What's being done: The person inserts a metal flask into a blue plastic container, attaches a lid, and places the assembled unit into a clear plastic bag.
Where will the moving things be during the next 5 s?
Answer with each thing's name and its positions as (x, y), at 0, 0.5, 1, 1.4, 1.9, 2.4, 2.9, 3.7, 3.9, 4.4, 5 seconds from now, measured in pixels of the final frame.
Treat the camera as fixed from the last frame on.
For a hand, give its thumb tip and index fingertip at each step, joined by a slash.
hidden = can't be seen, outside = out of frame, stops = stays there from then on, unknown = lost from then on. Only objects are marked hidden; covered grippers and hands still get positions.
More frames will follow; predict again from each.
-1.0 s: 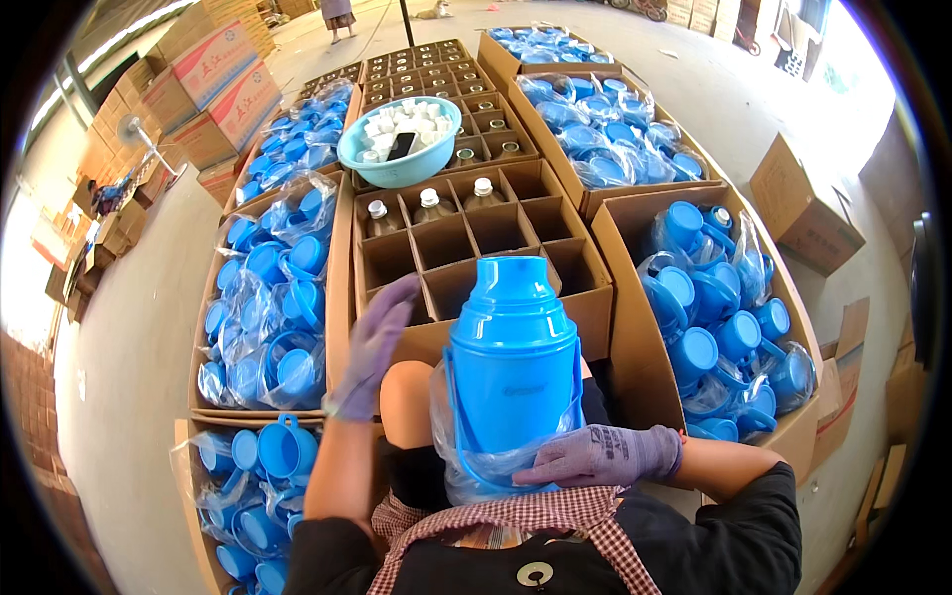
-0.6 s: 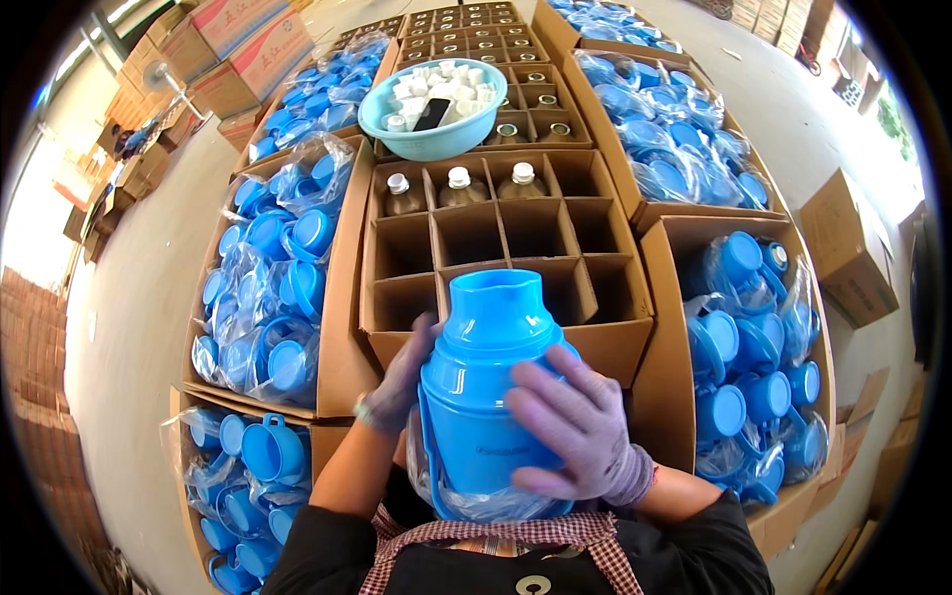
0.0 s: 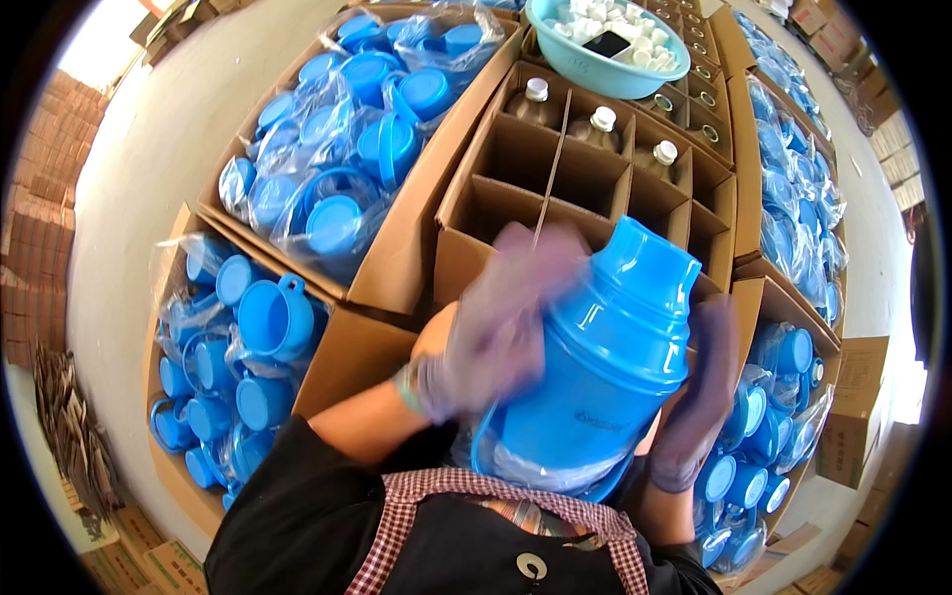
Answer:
blue plastic thermos body with clear wrap: (573, 416) (563, 424) (560, 405) (541, 410) (510, 416) (521, 400) (541, 390) (541, 390) (541, 390) (541, 390) (534, 416)
blue plastic thermos lid: (631, 295) (623, 288) (625, 289) (609, 292) (639, 295) (652, 286) (557, 161) (519, 152) (525, 284) (575, 141) (644, 304)
shiny metal flask with white stopper: (657, 164) (657, 164) (657, 164) (657, 164) (657, 164) (657, 164) (650, 163) (765, 136) (713, 168) (619, 303) (628, 270)
left hand: (531, 328)/(568, 259) (544, 395)/(583, 314) (568, 220)/(596, 271) (514, 299)/(502, 301) (527, 503)/(590, 338) (655, 336)/(621, 200) (531, 141)/(559, 146) (465, 68)/(607, 65) (552, 300)/(658, 158) (498, 70)/(587, 94) (653, 246)/(655, 247)
right hand: (702, 361)/(703, 312) (663, 353)/(663, 313) (644, 430)/(670, 319) (641, 430)/(657, 350) (656, 298)/(622, 278) (696, 296)/(659, 256) (641, 150)/(665, 140) unknown

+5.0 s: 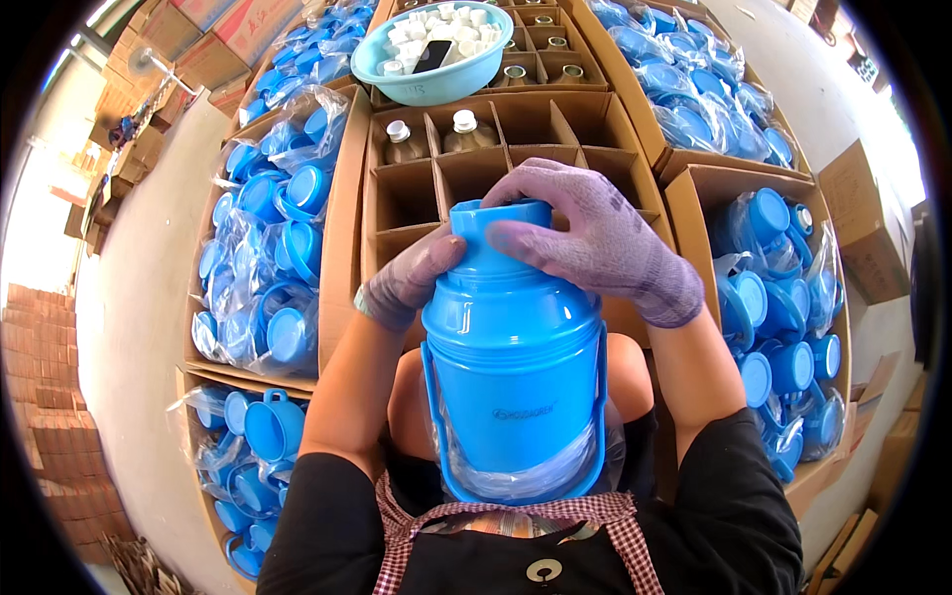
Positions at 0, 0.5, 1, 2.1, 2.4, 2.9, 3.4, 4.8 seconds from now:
blue plastic thermos body with clear wrap: (518, 416) (511, 438) (518, 420) (520, 418) (533, 446) (548, 466) (540, 464) (545, 471)
blue plastic thermos lid: (509, 280) (501, 307) (510, 282) (511, 287) (560, 320) (574, 574) (584, 565) (543, 571)
shiny metal flask with white stopper: (485, 259) (467, 228) hidden (506, 216) (580, 246) (635, 526) hidden hidden
left hand: (456, 234)/(521, 217) (443, 294)/(482, 238) (436, 259)/(473, 227) (431, 282)/(469, 247) (492, 251)/(532, 225) outside/(449, 481) (517, 592)/(477, 449) outside/(487, 443)
right hand: (502, 230)/(498, 198) (497, 300)/(486, 215) (553, 260)/(503, 204) (517, 282)/(545, 192) unknown

